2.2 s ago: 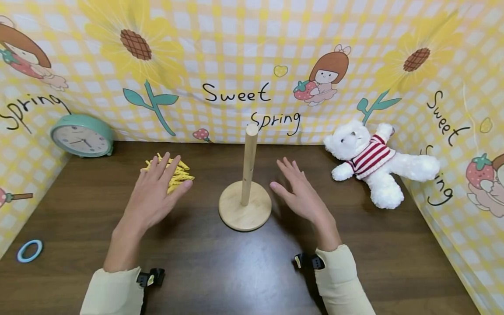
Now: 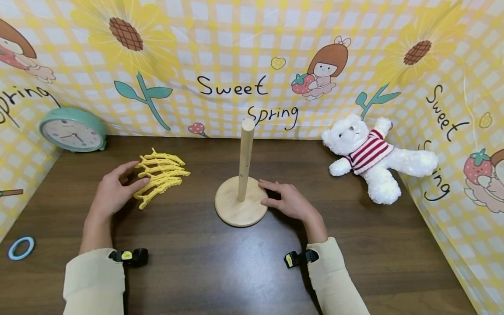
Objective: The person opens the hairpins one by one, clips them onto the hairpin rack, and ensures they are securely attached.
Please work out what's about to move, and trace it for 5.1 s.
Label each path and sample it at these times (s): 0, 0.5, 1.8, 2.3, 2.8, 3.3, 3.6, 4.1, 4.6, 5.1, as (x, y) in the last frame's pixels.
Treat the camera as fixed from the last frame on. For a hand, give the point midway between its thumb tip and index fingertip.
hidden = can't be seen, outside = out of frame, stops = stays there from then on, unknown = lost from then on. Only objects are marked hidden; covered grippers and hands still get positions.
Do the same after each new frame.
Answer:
yellow hairpin clip: (162, 167) (162, 167) (162, 161) (175, 161) (187, 163) (197, 168) (204, 168) (208, 176) (214, 174) (227, 179)
left hand: (139, 169) (138, 169) (137, 162) (149, 162) (163, 167) (176, 171) (182, 174) (188, 178) (195, 181) (208, 184)

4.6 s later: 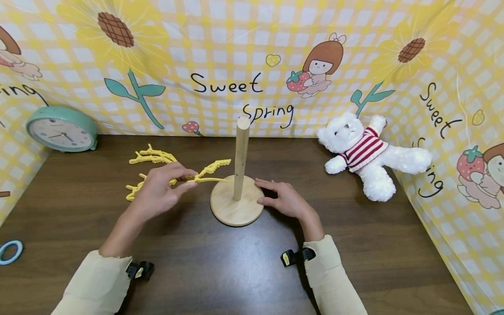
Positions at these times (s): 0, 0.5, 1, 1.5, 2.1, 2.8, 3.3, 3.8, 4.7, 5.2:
yellow hairpin clip: (209, 173) (222, 179) (232, 184) (235, 187) stops
left hand: (190, 181) (203, 184) (215, 189) (217, 192) (214, 195) (200, 189) (180, 183) (158, 180) (127, 180) (129, 187)

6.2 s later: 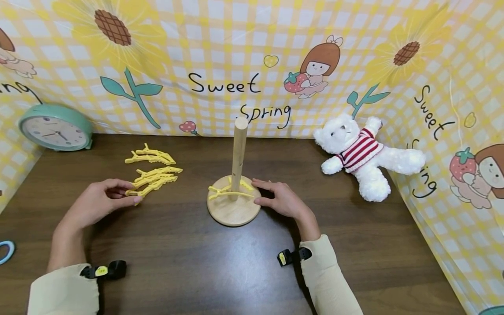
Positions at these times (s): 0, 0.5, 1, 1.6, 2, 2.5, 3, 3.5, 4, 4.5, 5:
yellow hairpin clip: (153, 186) (152, 185) (154, 178) (168, 168) (181, 169) (189, 165) (198, 163) (212, 168) (227, 172) (230, 179) (232, 183)
left hand: (132, 191) (131, 194) (129, 187) (143, 179) (156, 175) (163, 173) (173, 173) (186, 176) (203, 180) (208, 185) (208, 188)

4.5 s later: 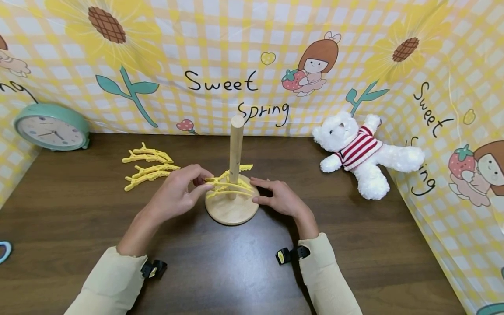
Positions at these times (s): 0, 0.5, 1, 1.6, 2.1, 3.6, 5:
yellow hairpin clip: (146, 178) (146, 178) (146, 178) (146, 178) hidden (151, 176) (166, 167)
left hand: (205, 184) (206, 187) (206, 187) (185, 180) (152, 171) (130, 180) (137, 168)

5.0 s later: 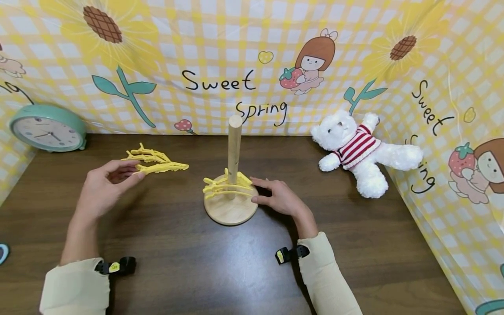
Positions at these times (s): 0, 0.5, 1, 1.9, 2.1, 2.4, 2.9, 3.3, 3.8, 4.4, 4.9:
yellow hairpin clip: (164, 167) (177, 165) (191, 166) (211, 169) (218, 168) (225, 169) (229, 173) stops
left hand: (135, 168) (148, 166) (161, 169) (187, 175) (193, 176) (201, 177) (204, 178) (203, 180) (196, 177) (166, 165) (150, 163)

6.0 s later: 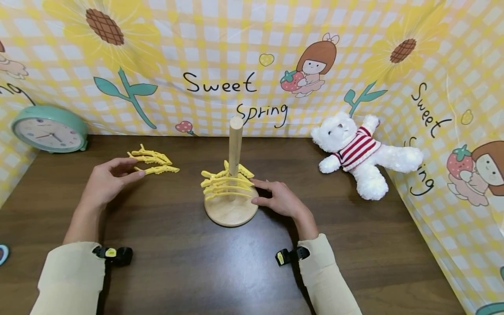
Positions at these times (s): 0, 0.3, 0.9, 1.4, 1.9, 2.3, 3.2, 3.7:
yellow hairpin clip: (157, 170) (157, 169) (157, 168) (156, 163) (162, 158) (171, 155) (193, 152) (209, 153)
left hand: (135, 165) (138, 167) (138, 170) (134, 166) (136, 160) (145, 156) (161, 156) (179, 162)

